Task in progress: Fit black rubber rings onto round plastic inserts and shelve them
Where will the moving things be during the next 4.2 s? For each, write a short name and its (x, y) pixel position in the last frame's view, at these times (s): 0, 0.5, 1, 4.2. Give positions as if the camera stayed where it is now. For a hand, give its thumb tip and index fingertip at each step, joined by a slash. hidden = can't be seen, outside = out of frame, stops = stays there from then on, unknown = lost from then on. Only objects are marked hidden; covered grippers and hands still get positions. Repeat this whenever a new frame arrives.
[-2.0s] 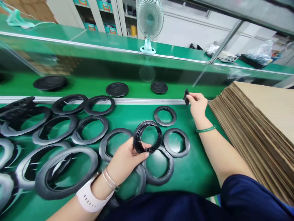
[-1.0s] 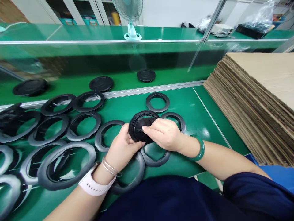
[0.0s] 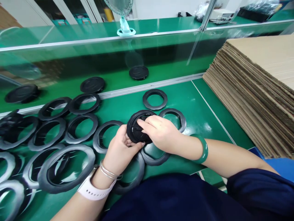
black rubber ring: (142, 127) (142, 127) (143, 133) (156, 71)
round black plastic insert: (142, 128) (142, 128) (143, 134) (156, 71)
right hand: (146, 129)/(138, 124) (150, 118)/(146, 109) (145, 125)/(147, 120) (166, 70)/(166, 73)

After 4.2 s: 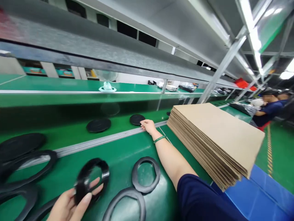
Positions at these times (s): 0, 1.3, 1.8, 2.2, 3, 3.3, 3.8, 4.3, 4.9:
round black plastic insert: (169, 114) (169, 115) (156, 116) (153, 118) (99, 198) (106, 192) (108, 190) (113, 190) (112, 191)
right hand: (140, 120)/(140, 123) (160, 114)/(163, 113) (154, 115)/(156, 115) (153, 116)/(154, 117) (111, 191)/(109, 188) (112, 190)/(109, 191) (113, 190)/(111, 193) (113, 192)/(111, 195) (116, 192)/(107, 183)

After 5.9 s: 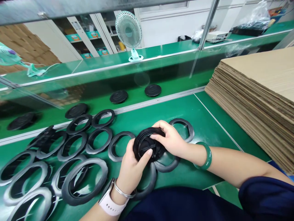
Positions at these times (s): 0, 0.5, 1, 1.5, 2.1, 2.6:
black rubber ring: (150, 144) (146, 143) (147, 144) (157, 132) (192, 76) (178, 84)
round black plastic insert: (149, 145) (146, 145) (147, 145) (157, 132) (192, 76) (178, 83)
left hand: (149, 149)/(143, 140) (144, 144)/(138, 139) (145, 145)/(139, 142) (145, 147)/(142, 139) (166, 180)/(167, 166) (163, 175)/(167, 161)
right hand: (152, 135)/(152, 131) (147, 145)/(148, 130) (149, 145)/(150, 132) (165, 125)/(160, 121) (189, 84)/(194, 76) (175, 99)/(173, 99)

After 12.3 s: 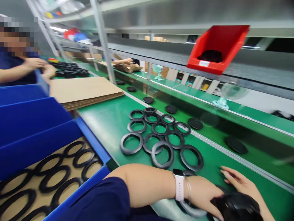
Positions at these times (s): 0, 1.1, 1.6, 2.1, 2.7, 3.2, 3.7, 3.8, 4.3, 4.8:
black rubber ring: (237, 207) hidden hidden hidden (226, 179) (226, 182) (225, 181) stops
round black plastic insert: hidden outside (285, 170) (286, 172) (234, 182) (235, 185) (235, 186) (234, 186) (232, 185) (230, 185)
right hand: (223, 173)/(221, 168) outside (286, 165)/(289, 169) (293, 171)/(292, 174) (246, 190)/(234, 181) (239, 188)/(234, 186) (240, 192)/(235, 188) (239, 191)/(234, 187) (238, 192)/(230, 188) (234, 187)/(227, 176)

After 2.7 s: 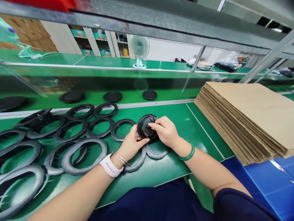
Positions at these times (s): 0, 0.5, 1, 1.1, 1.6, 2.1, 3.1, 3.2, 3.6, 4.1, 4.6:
round black plastic insert: (149, 127) (151, 128) (151, 129) (151, 129) (151, 129) (150, 130) (150, 131) (150, 131) (150, 131) (149, 133) (148, 134)
right hand: (155, 126)/(149, 126) (153, 128)/(151, 129) (154, 130)/(152, 130) (153, 130)/(152, 129) (153, 131)/(152, 132) (152, 129)/(148, 125) (151, 131)/(148, 125) (151, 131)/(147, 125) (151, 128)/(149, 124) (153, 125)/(153, 123) (150, 127)/(152, 125)

